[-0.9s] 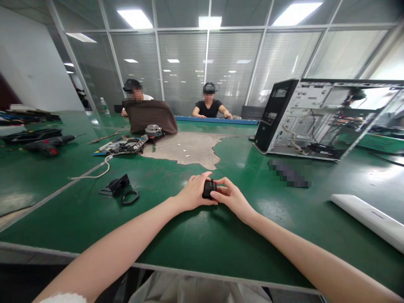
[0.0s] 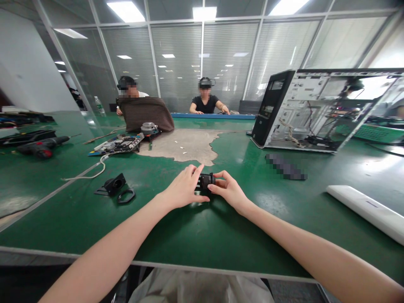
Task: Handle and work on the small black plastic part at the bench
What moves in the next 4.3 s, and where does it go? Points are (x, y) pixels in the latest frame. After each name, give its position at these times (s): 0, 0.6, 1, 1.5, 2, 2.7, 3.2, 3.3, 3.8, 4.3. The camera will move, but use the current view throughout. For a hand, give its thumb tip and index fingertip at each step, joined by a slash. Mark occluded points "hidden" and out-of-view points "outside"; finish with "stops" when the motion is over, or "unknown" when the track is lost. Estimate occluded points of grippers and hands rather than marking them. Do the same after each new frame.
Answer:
left hand: (209, 201)/(206, 165) (211, 196)/(212, 176) stops

